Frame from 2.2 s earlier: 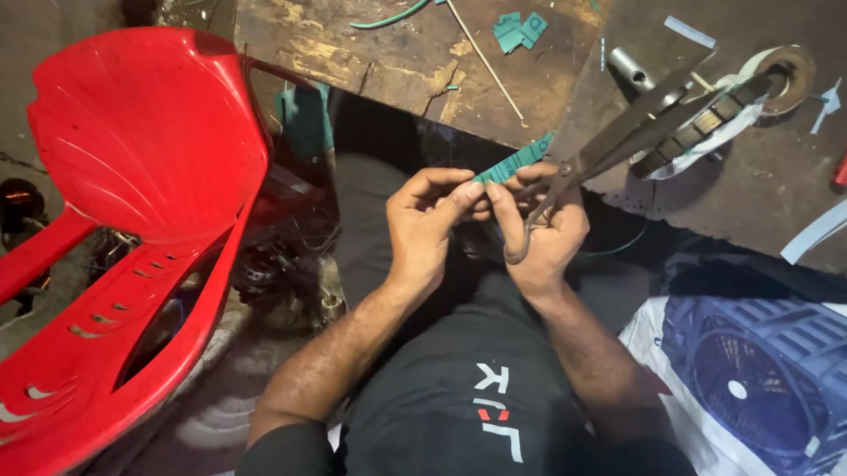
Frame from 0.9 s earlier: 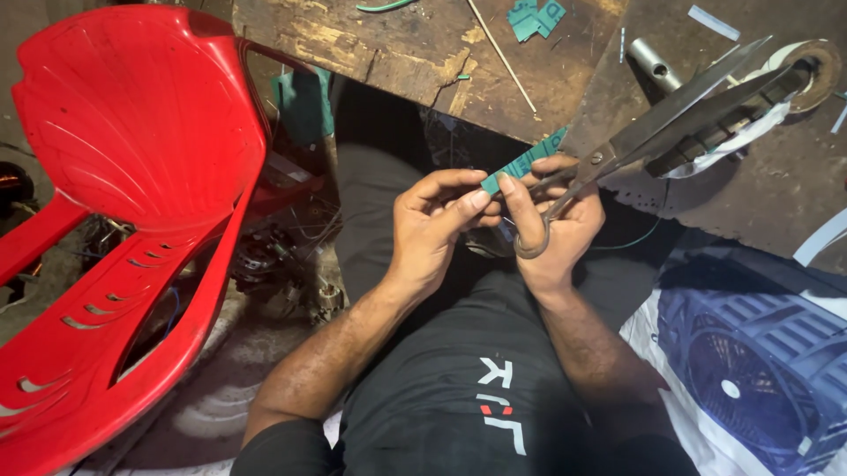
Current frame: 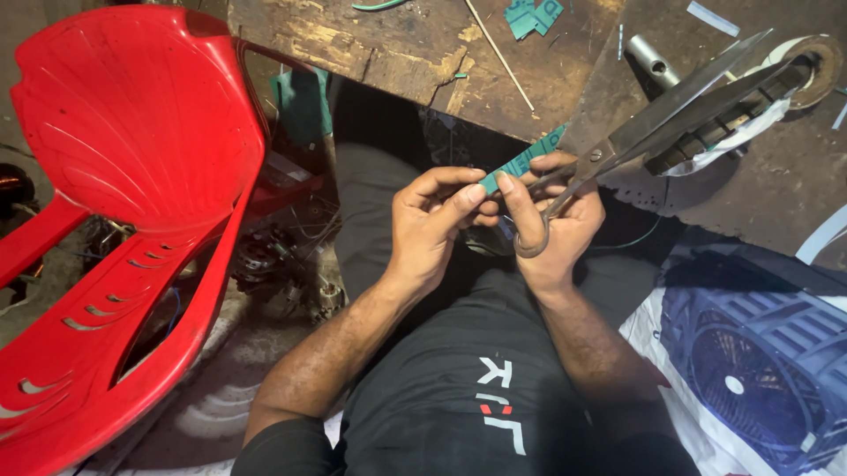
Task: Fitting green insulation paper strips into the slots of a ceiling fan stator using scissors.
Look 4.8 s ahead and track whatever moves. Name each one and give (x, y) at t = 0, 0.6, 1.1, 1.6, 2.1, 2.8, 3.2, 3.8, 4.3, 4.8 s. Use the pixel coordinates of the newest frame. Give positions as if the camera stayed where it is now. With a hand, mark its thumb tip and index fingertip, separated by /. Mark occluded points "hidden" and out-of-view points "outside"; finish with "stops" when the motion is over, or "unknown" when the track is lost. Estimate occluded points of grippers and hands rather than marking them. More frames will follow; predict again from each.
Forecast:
large metal scissors: (621, 141) (619, 140) (617, 139) (617, 137) (617, 136) (538, 254) (525, 244) (531, 241) (578, 260) (655, 189)
long green insulation paper strip: (523, 160) (521, 160) (521, 161) (522, 160) (522, 158) (520, 155) (519, 156) (521, 154) (534, 144) (534, 144)
small green paper piece: hidden hidden hidden hidden hidden hidden hidden hidden (486, 201) (525, 242)
left hand: (473, 192)/(479, 175) (478, 193)/(479, 176) (478, 194)/(479, 177) (475, 194)/(477, 176) (479, 194)/(479, 176) (473, 182)/(472, 172) (472, 180)/(470, 173) (473, 181)/(473, 173) (468, 210)/(467, 201) (511, 254)/(509, 241)
right hand: (508, 181)/(538, 162) (508, 182)/(538, 164) (509, 181)/(535, 162) (508, 181)/(535, 162) (508, 181)/(534, 160) (515, 314)/(528, 302) (508, 303)/(524, 286) (515, 297)/(539, 291) (517, 290)/(540, 271) (540, 243)/(561, 217)

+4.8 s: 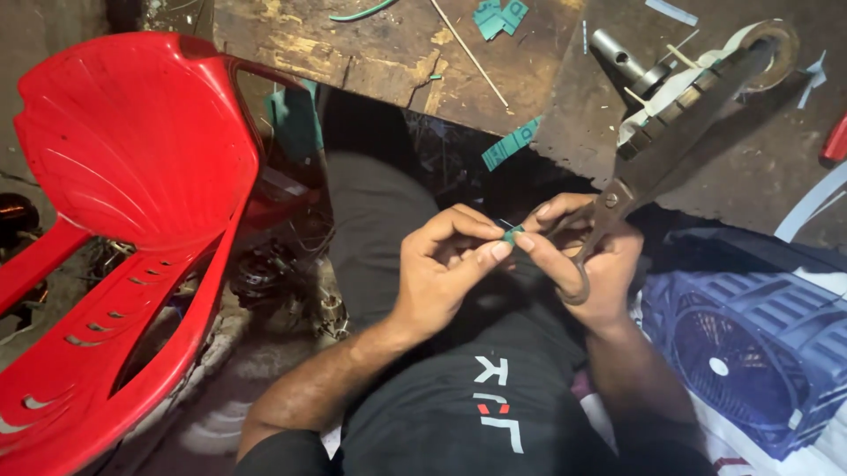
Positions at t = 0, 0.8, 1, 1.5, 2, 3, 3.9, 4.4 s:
large metal scissors: (633, 178) (638, 171) (636, 159) (628, 154) (566, 231) (516, 258) stops
small green paper piece: (512, 237) (516, 234) (519, 239) (517, 238) (504, 199) (506, 169) (505, 169) (512, 173)
left hand: (499, 248)/(496, 236) (504, 242)/(511, 218) (503, 241)/(516, 223) (503, 249)/(513, 225) (493, 203)/(495, 188) (496, 172)/(496, 155) stops
right hand: (527, 238)/(546, 211) (533, 237)/(552, 208) (536, 240)/(549, 209) (532, 237)/(548, 208) (507, 282)/(516, 274) (481, 305)/(499, 296) (485, 300)/(505, 298) (486, 298)/(508, 287)

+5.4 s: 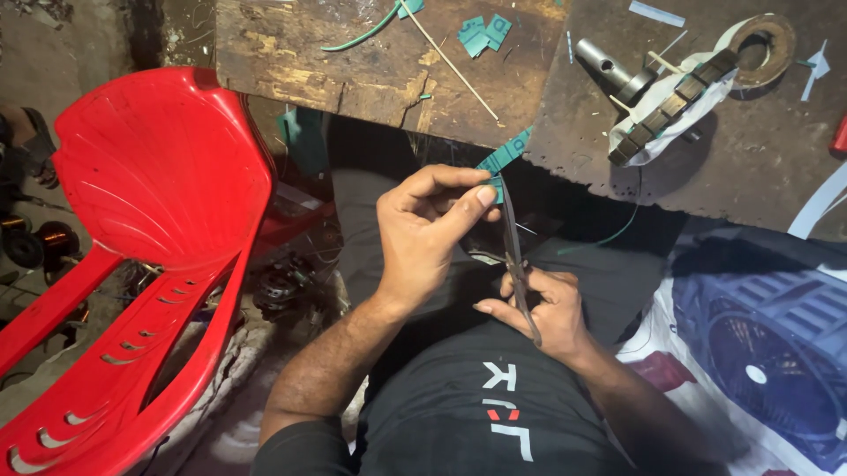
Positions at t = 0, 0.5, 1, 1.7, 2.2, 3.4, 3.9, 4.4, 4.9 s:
large metal scissors: (515, 259) (515, 259) (514, 261) (517, 259) (512, 264) (523, 258) (576, 183) (593, 155) (592, 152)
long green insulation paper strip: (506, 153) (506, 153) (506, 153) (506, 153) (506, 153) (490, 161) (492, 162) (496, 166) (496, 168)
small green paper piece: (495, 190) (495, 192) (495, 195) (494, 178) (472, 33) (444, 43) stops
left hand: (482, 195)/(483, 178) (483, 196)/(485, 179) (483, 195)/(487, 180) (484, 179)/(484, 161) (466, 48)/(469, 28) (458, 180)/(454, 165) (461, 185)/(459, 173) (465, 195)/(466, 178) (462, 192)/(466, 181)
right hand: (483, 306)/(506, 297) (483, 305)/(504, 292) (480, 306)/(503, 290) (480, 301)/(500, 286) (477, 306)/(497, 291) (484, 298)/(498, 282) (498, 208)/(515, 199) (491, 186)/(515, 174) (492, 186)/(514, 171)

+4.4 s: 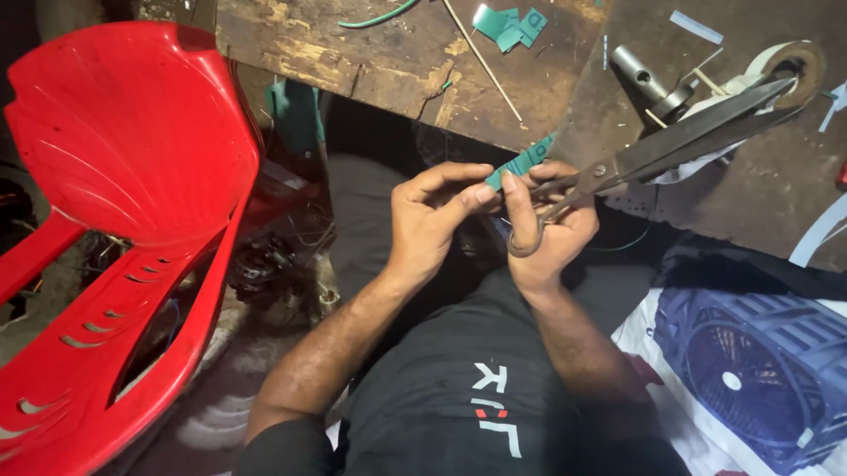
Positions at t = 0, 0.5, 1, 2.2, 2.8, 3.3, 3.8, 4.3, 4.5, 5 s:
large metal scissors: (625, 160) (624, 156) (622, 150) (620, 151) (619, 150) (613, 156) (530, 266) (523, 248) stops
right hand: (511, 181)/(538, 171) (513, 182)/(537, 167) (512, 183)/(537, 166) (512, 183)/(536, 165) (511, 183)/(535, 165) (509, 186)/(532, 164) (507, 323)/(523, 310) (502, 303)/(520, 292) (505, 302)/(527, 293) (505, 299)/(531, 293)

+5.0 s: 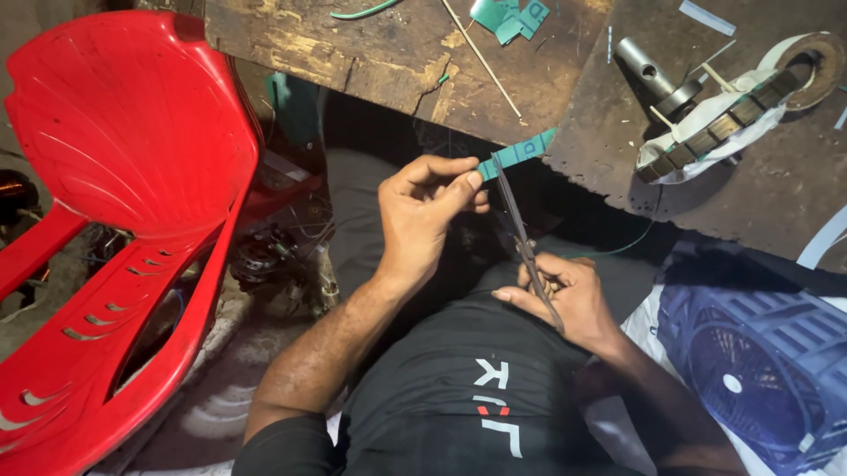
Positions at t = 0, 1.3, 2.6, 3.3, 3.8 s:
large metal scissors: (523, 243) (609, 156) (570, 251) (564, 240) (600, 160)
long green insulation paper strip: (515, 153) (527, 140) (513, 148) (513, 148) (517, 153)
small green paper piece: hidden (514, 232) (527, 8) stops
left hand: (470, 178)/(472, 164) (502, 243)/(516, 213) (480, 168)/(480, 149) (487, 166)/(483, 150) (482, 176)/(479, 161)
right hand: (503, 295)/(529, 289) (528, 237)/(541, 209) (498, 271)/(517, 253) (496, 264)/(515, 249) (507, 173)/(530, 167)

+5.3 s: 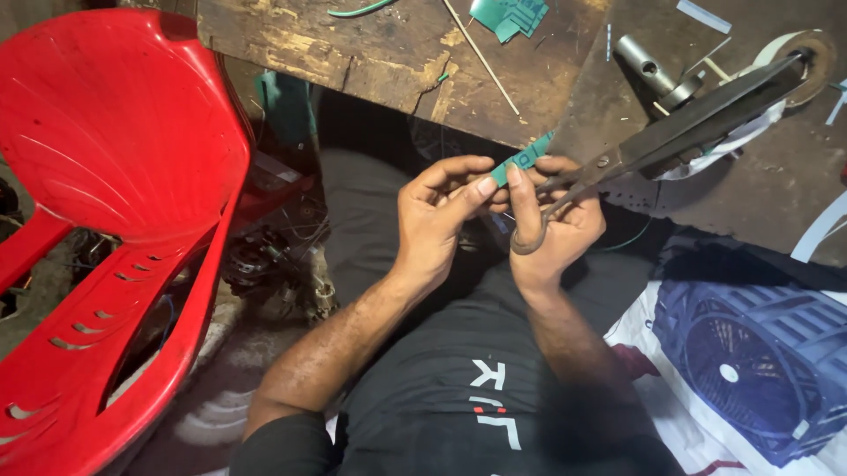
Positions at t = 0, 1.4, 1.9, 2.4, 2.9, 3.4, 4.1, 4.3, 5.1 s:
large metal scissors: (627, 151) (623, 150) (606, 175) (539, 258) (533, 244) (536, 244) (596, 257) (553, 274) (538, 272)
small green paper piece: hidden hidden hidden hidden hidden hidden (494, 180) (523, 75) (489, 148)
left hand: (483, 185)/(486, 164) (484, 185)/(487, 165) (482, 178)/(482, 166) (475, 179)/(478, 167) (476, 179)/(477, 168) (475, 179)/(477, 168) (478, 191)/(474, 177) (500, 95)/(495, 63) (469, 153)/(469, 136)
right hand: (518, 174)/(540, 161) (515, 175)/(538, 161) (511, 194)/(536, 172) (519, 319)/(536, 304) (517, 302)/(536, 288) (524, 296)/(547, 290) (528, 280)/(552, 263) (495, 295)/(519, 281) (490, 296)/(509, 282)

